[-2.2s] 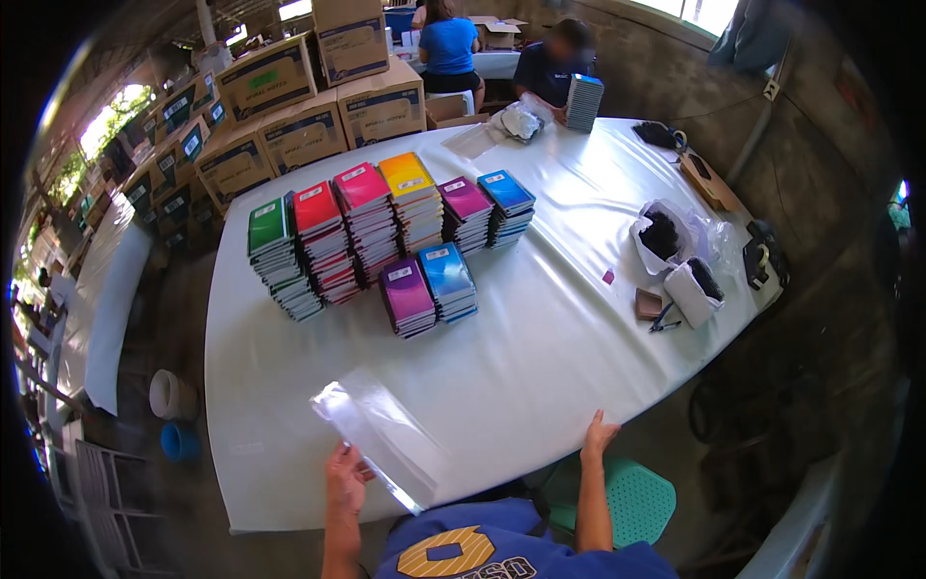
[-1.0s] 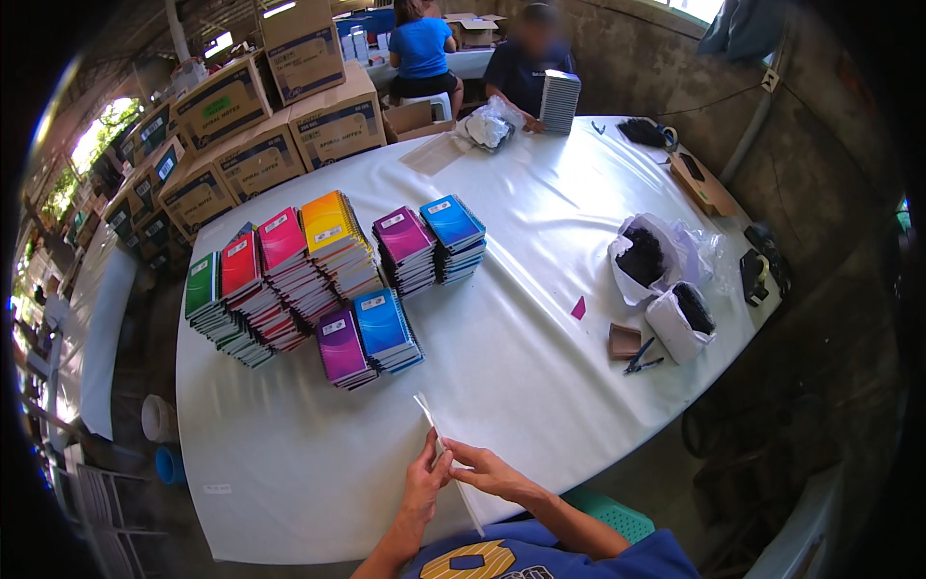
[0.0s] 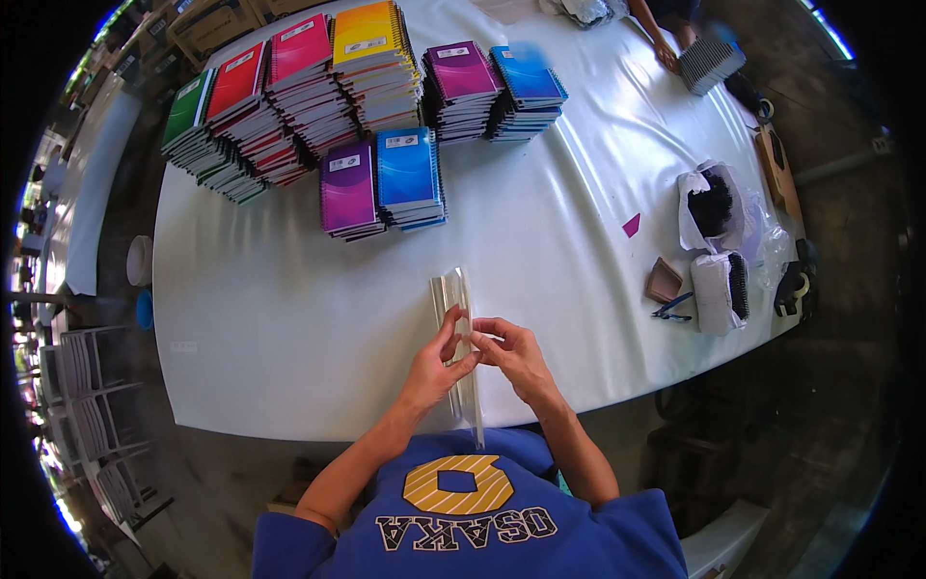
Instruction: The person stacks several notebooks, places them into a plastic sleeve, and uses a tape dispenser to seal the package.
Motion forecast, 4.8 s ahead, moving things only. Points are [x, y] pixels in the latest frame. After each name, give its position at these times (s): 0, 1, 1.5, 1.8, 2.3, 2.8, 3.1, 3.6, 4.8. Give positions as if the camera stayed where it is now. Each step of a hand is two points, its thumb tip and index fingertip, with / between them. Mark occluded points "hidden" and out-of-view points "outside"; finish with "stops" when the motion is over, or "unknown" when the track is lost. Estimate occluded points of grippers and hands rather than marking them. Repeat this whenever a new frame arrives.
clear plastic sleeve: [460, 347] [302, 416] [302, 387] [289, 384] [260, 393] [282, 384] [283, 384] [369, 397] [671, 249]
left hand: [482, 355]/[458, 310] [305, 370]/[290, 323] [362, 353]/[354, 323] [366, 354]/[356, 324] [317, 342]/[303, 309] [365, 362]/[365, 334] [360, 362]/[359, 335] [354, 364]/[358, 333] [519, 323]/[511, 290]
right hand: [476, 334]/[471, 324] [450, 324]/[450, 294] [439, 319]/[442, 300] [441, 313]/[446, 313] [409, 337]/[400, 319] [429, 353]/[413, 327] [427, 350]/[413, 325] [516, 340]/[524, 317] [770, 324]/[782, 340]

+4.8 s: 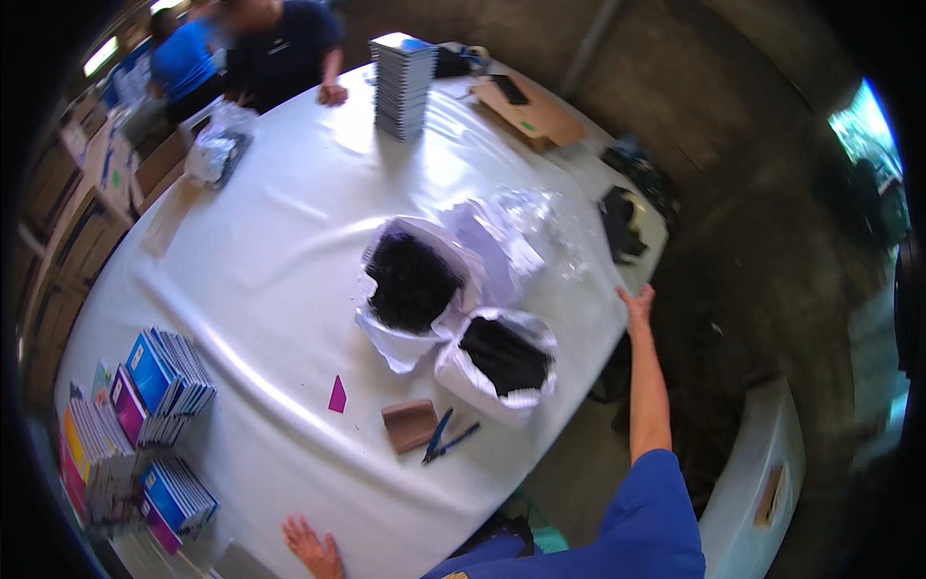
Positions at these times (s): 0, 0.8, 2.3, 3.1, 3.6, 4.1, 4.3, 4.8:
clear plastic sleeve: [239, 565] [239, 565] outside outside stops
black tape dispenser: [624, 224] [613, 266] [323, 502] stops
stack of purple notebooks: [159, 524] [159, 524] [159, 524] [154, 541] [149, 547] stops
stack of blue notebooks: [179, 495] [179, 495] [179, 495] [158, 528] [156, 537] stops
blue spiral notebook: hidden hidden hidden [186, 495] [200, 482] [153, 534] stops
small purple spiral notebook: [126, 404] [126, 404] [126, 404] [126, 404] [126, 404] [126, 404] [126, 399] [149, 511]
left hand: [329, 532]/[299, 516] outside outside [156, 547]/[166, 533] [156, 551]/[167, 536] [155, 562]/[153, 547] [151, 564]/[132, 549] [150, 504]/[151, 489]
right hand: [615, 286]/[644, 281] [622, 273]/[622, 280] [254, 532]/[241, 513] [166, 495]/[177, 474] [205, 465]/[206, 453] [154, 478]/[139, 467] [157, 423]/[136, 415] [140, 515]/[136, 514]

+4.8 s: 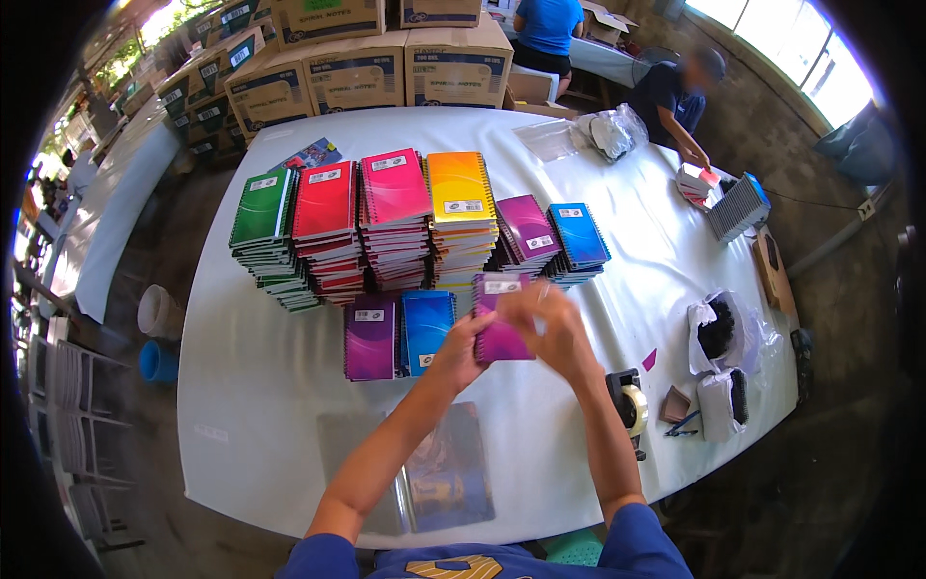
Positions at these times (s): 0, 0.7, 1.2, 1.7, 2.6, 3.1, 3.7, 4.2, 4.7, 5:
blue spiral notebook: [428, 331] [428, 331] [428, 331] [428, 331] [428, 331] [428, 331] [428, 331] [443, 329] [413, 409] [425, 404]
small purple spiral notebook: [503, 316] [415, 290] hidden hidden hidden hidden hidden hidden hidden hidden
yellow spiral notebook: [460, 188] [385, 323] [354, 327] [329, 352] [293, 396] hidden hidden hidden hidden hidden
pink spiral notebook: [395, 185] [395, 185] [373, 191] [317, 328] [259, 334] hidden hidden hidden hidden hidden
red spiral notebook: [324, 200] [324, 200] [324, 200] [330, 199] [286, 343] [269, 304] [307, 339] hidden hidden hidden
green spiral notebook: [262, 207] [262, 207] [262, 207] [262, 207] [262, 207] [263, 345] [306, 389] [352, 427] hidden hidden
purple spiral notebook: [370, 337] [370, 337] [370, 337] [370, 337] [370, 337] [370, 337] [334, 382] [370, 375] [445, 376] [432, 350]
left hand: [491, 310]/[499, 302] [385, 316]/[404, 302] [335, 311]/[367, 307] [279, 311]/[321, 305] [259, 337]/[298, 328] [246, 336]/[291, 326] [279, 367]/[327, 363] [338, 369]/[370, 367] [371, 375]/[426, 377] [396, 382]/[428, 381]
right hand: [508, 310]/[507, 305] [434, 320]/[447, 309] [406, 251]/[388, 229] [342, 240]/[332, 217] [279, 282]/[261, 278] [294, 385]/[273, 362] [365, 374]/[332, 376] [464, 340]/[479, 332] [496, 264]/[490, 254] [589, 229]/[611, 230]

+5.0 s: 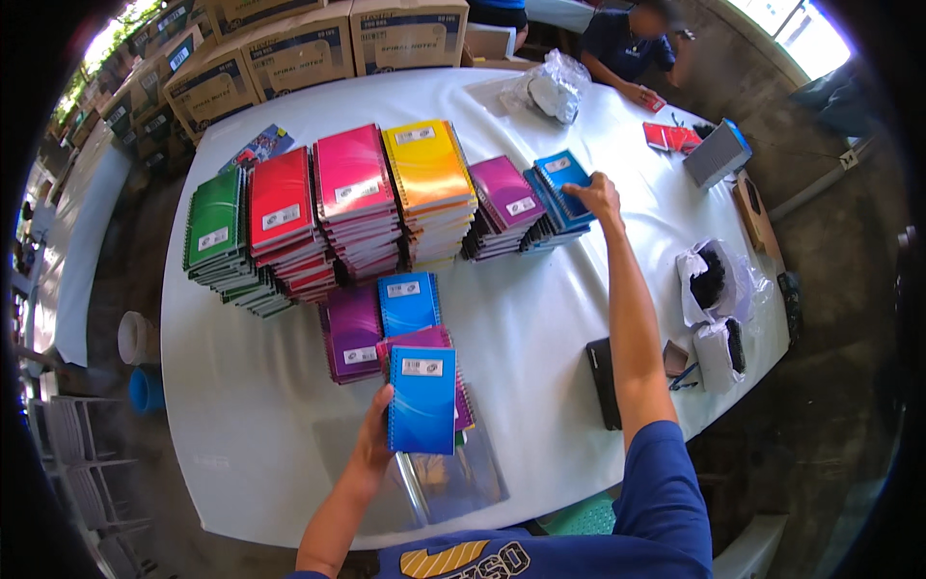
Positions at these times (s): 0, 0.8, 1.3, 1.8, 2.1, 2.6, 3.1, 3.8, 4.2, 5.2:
blue spiral notebook: [422, 400] [436, 454] [417, 465] [422, 472] [419, 479] [418, 477] [405, 461] [386, 435] [386, 417] [387, 434]
small blue spiral notebook: [566, 185] [437, 492] [421, 464] [427, 470] [426, 475] [425, 472] [415, 456] [438, 403] [507, 357] [485, 381]
purple spiral notebook: [420, 339] [433, 408] hidden hidden hidden hidden hidden hidden hidden hidden
left hand: [388, 383]/[421, 372] [429, 486]/[418, 418] [425, 474]/[380, 409] [396, 477]/[379, 406] [408, 465]/[388, 394] [411, 475]/[392, 401] [374, 469]/[386, 409] [386, 423]/[403, 392] [368, 415]/[384, 388] [353, 422]/[378, 398]
right hand: [568, 186]/[591, 185] [439, 490]/[441, 424] [413, 479]/[428, 428] [421, 475]/[428, 438] [421, 475]/[428, 437] [422, 474]/[426, 437] [407, 462]/[413, 413] [443, 390]/[452, 382] [514, 340]/[528, 333] [351, 376]/[333, 376]

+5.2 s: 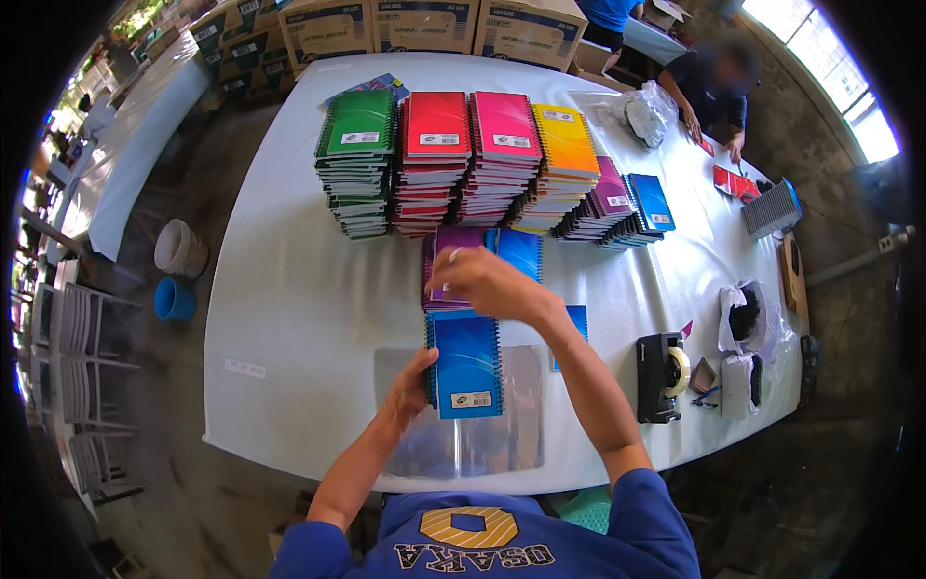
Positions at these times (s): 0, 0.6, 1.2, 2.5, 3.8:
blue spiral notebook: [467, 366] [411, 357] [429, 385] [504, 403] [502, 409]
small blue spiral notebook: [570, 333] [570, 333] [570, 337] [486, 403] [488, 406]
left hand: [433, 349]/[454, 338] [387, 349]/[407, 341] [398, 374]/[419, 363] [482, 410]/[463, 340] [481, 399]/[483, 326]
right hand: [457, 299]/[440, 296] [462, 312]/[445, 281] [576, 337]/[596, 323] [471, 412]/[491, 367] [472, 409]/[493, 367]

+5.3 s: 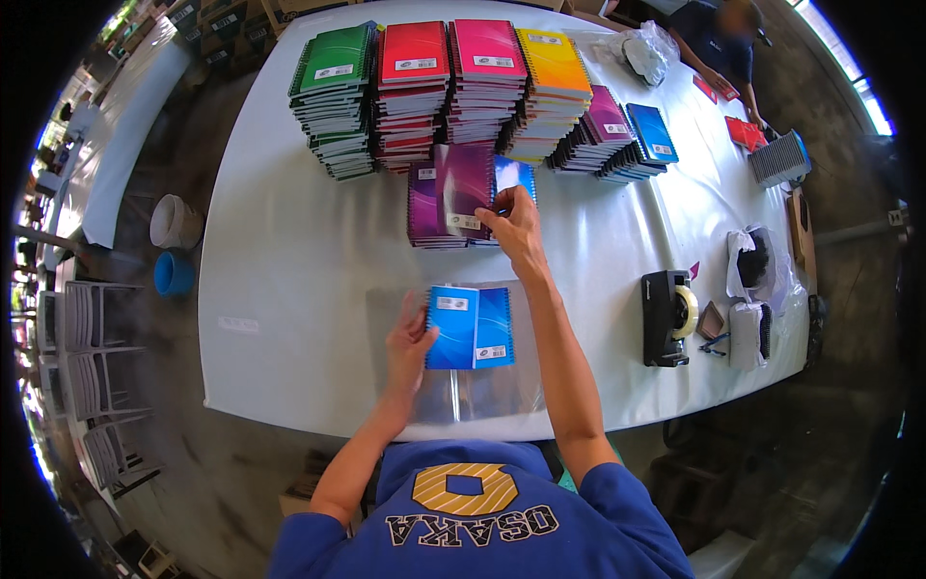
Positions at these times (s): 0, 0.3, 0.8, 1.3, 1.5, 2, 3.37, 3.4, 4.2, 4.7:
small blue spiral notebook: [451, 327] [433, 322] [478, 347] stops
purple spiral notebook: [464, 193] [469, 194] [470, 191] [464, 206] [470, 208] [459, 195] [404, 212] [404, 213] [385, 242] [429, 263]
blue spiral notebook: hidden hidden [515, 184] [505, 209] [508, 214] [504, 230] [531, 203] [527, 201] [574, 253] hidden
left hand: [442, 331]/[414, 293] [421, 326]/[395, 289] [453, 289]/[437, 261] [447, 220]/[464, 219] [445, 227]/[470, 224] [438, 225]/[469, 204] [383, 241]/[414, 218] [383, 241]/[414, 218] [367, 267]/[374, 249] [417, 302]/[418, 282]
right hand: [476, 212]/[493, 207] [482, 209]/[484, 211] [488, 205]/[492, 200] [504, 255]/[495, 217] [510, 255]/[490, 224] [506, 270]/[490, 238] [505, 226]/[495, 225] [499, 223]/[489, 222] [565, 271]/[549, 246] [489, 258]/[491, 235]

